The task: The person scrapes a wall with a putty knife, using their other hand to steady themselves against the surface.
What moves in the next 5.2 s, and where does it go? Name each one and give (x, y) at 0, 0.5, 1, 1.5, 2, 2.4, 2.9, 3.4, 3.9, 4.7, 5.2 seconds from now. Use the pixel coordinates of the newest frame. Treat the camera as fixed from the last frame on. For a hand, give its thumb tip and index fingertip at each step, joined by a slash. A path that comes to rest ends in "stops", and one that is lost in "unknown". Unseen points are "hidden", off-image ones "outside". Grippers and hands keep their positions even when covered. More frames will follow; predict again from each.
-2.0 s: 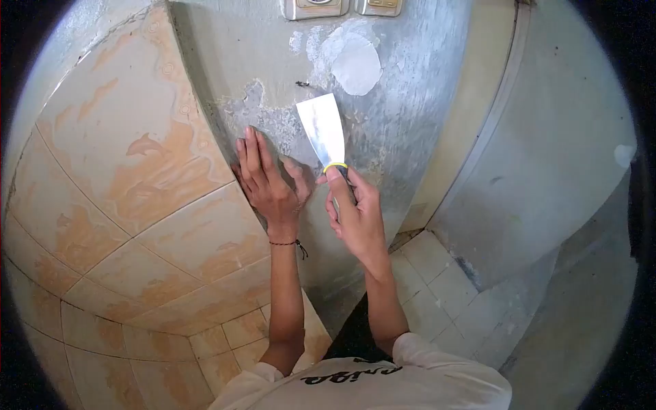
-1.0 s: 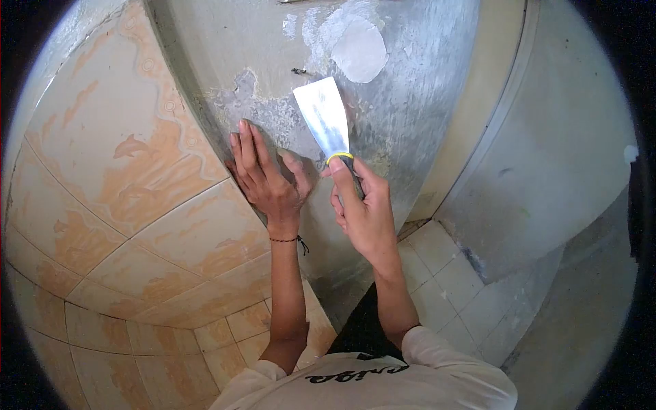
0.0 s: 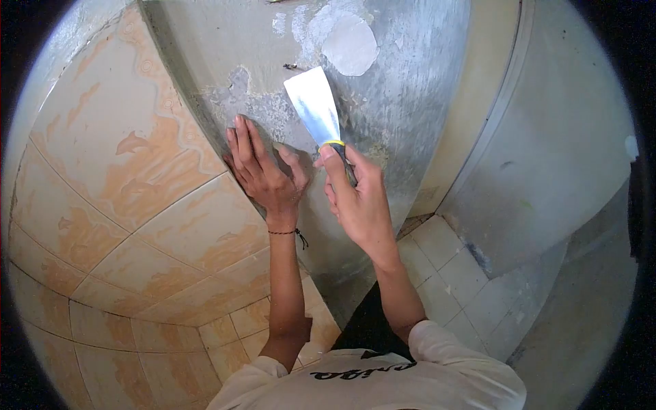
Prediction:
putty knife with grey and yellow handle: (328, 134) (327, 131) (330, 137) (323, 152) (287, 145) (278, 134) (269, 134) (263, 135) (259, 136) stops
right hand: (328, 155)/(325, 171) (329, 151)/(324, 165) (328, 163)/(338, 139) (324, 178)/(339, 126) (292, 168)/(299, 118) (280, 161)/(293, 110) (272, 161)/(283, 110) (265, 164)/(276, 113) (262, 161)/(272, 111) stops

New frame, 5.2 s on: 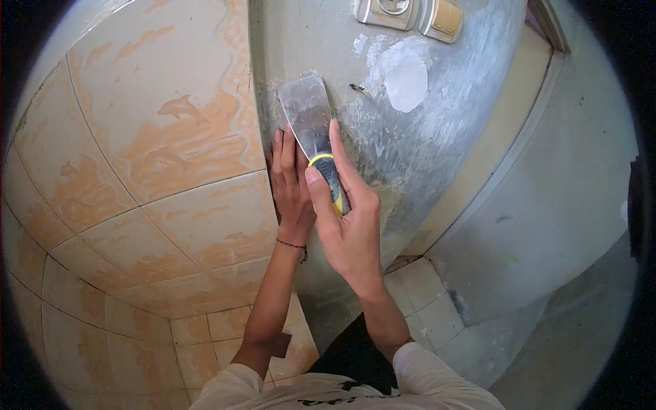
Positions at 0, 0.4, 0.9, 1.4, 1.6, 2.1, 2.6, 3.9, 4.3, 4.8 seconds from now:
putty knife with grey and yellow handle: (317, 147) (317, 144) (315, 143) (312, 141) (315, 146) (313, 145) (312, 140) (313, 144) (310, 142) (326, 162)
right hand: (316, 172)/(338, 127) (316, 170)/(338, 125) (314, 170)/(335, 124) (311, 169)/(334, 123) (311, 172)/(333, 127) (311, 173)/(333, 129) (310, 165)/(333, 122) (311, 175)/(333, 127) (308, 171)/(330, 125) (328, 184)/(343, 146)

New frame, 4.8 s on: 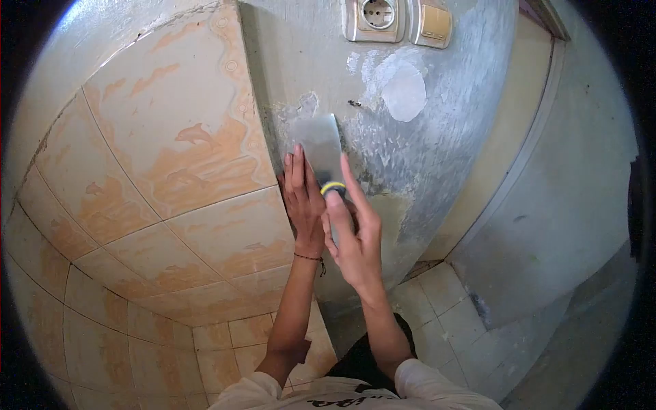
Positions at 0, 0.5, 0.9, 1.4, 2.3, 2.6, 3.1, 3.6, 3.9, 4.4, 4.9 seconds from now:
putty knife with grey and yellow handle: (330, 176) (354, 202) (349, 203) (325, 201) (321, 193) (323, 197) (323, 199) (325, 201) (324, 200) (312, 196) (320, 206)
left hand: (317, 177)/(303, 155) (324, 192)/(306, 166) (321, 189)/(307, 168) (322, 192)/(305, 175) unknown
right hand: (332, 197)/(345, 160) (364, 216)/(355, 203) (371, 215)/(349, 188) (342, 210)/(320, 188) (340, 206)/(322, 184) (342, 208)/(321, 186) (343, 209)/(321, 190) (343, 212)/(324, 190) (341, 213)/(322, 194) (333, 209)/(311, 190) (336, 216)/(315, 195)

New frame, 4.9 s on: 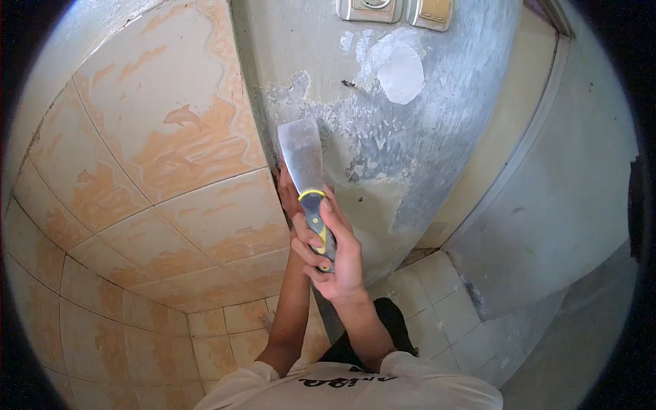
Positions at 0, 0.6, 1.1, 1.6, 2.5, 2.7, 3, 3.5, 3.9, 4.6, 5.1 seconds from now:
putty knife with grey and yellow handle: (311, 189) (316, 190) (346, 207) (324, 191) (311, 178) stops
right hand: (326, 199)/(305, 178) (336, 202)/(313, 180) (350, 228)/(344, 209) (331, 210)/(332, 175) (318, 192)/(325, 157) stops

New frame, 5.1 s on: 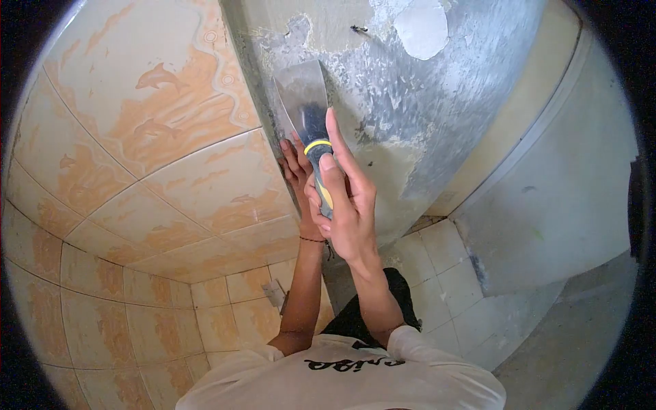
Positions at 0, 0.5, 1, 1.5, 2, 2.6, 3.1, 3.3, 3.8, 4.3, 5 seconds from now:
putty knife with grey and yellow handle: (316, 138) (317, 140) (317, 140) (316, 138) (316, 140) (318, 137) (318, 137) (315, 132) (348, 142) (372, 130) (374, 124)
right hand: (327, 159)/(331, 118) (327, 159)/(332, 117) (329, 161)/(330, 120) (330, 160)/(329, 120) (329, 161)/(326, 123) (331, 158)/(333, 115) (330, 157)/(332, 117) (327, 153)/(328, 116) (351, 161)/(346, 129) (395, 137)/(377, 113) (401, 127)/(381, 110)

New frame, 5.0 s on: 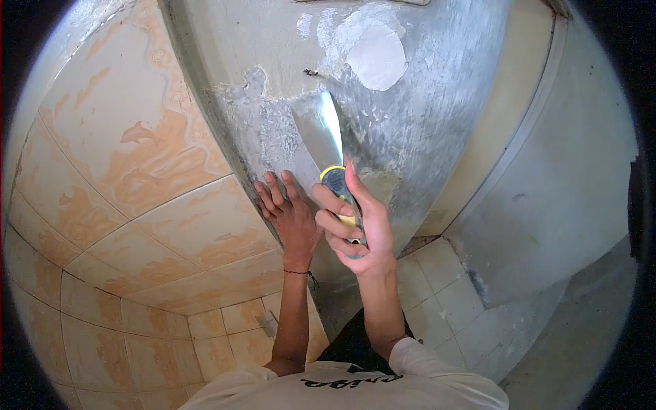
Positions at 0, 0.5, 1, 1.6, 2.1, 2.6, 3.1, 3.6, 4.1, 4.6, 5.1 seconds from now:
putty knife with grey and yellow handle: (331, 164) (327, 167) (326, 166) (330, 167) (330, 167) (325, 161) (328, 158) (330, 164) (323, 162) (317, 165) (310, 170)
left hand: (325, 196)/(283, 172) (315, 194)/(283, 172) (311, 197)/(283, 172) (326, 198)/(282, 172) (328, 199)/(282, 172) unknown
right hand: (358, 164)/(337, 150) (351, 169)/(327, 150) (351, 168)/(327, 150) (353, 165)/(339, 161) (353, 166)/(332, 153) (350, 163)/(328, 149) (353, 162)/(332, 148) (354, 162)/(345, 173) (348, 165)/(335, 169) (341, 163)/(329, 178) (334, 168)/(320, 186)

